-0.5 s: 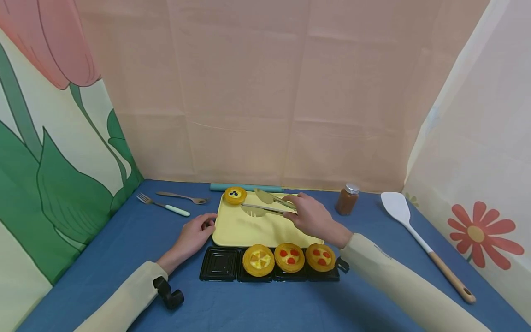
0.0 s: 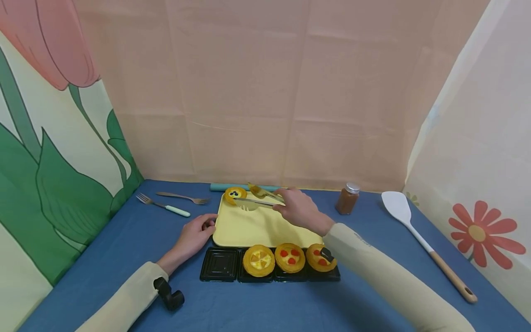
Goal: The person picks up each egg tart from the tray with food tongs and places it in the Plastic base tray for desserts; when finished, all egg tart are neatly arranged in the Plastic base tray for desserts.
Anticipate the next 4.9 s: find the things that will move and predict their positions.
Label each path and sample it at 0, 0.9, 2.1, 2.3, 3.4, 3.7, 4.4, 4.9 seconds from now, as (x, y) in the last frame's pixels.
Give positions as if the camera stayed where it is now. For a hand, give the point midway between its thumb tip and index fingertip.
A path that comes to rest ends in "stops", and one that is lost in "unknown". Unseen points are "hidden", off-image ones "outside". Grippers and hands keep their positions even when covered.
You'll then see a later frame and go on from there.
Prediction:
metal food tongs: (263, 198) (255, 198) (261, 200) (260, 203) (259, 234) (258, 245) (254, 256) (267, 242)
egg tart with blueberries: (235, 196) (235, 196) (239, 197) (238, 199) (226, 228) (222, 242) (219, 256) (222, 259)
right hand: (269, 201) (260, 201) (268, 204) (269, 207) (275, 239) (273, 249) (269, 258) (283, 249)

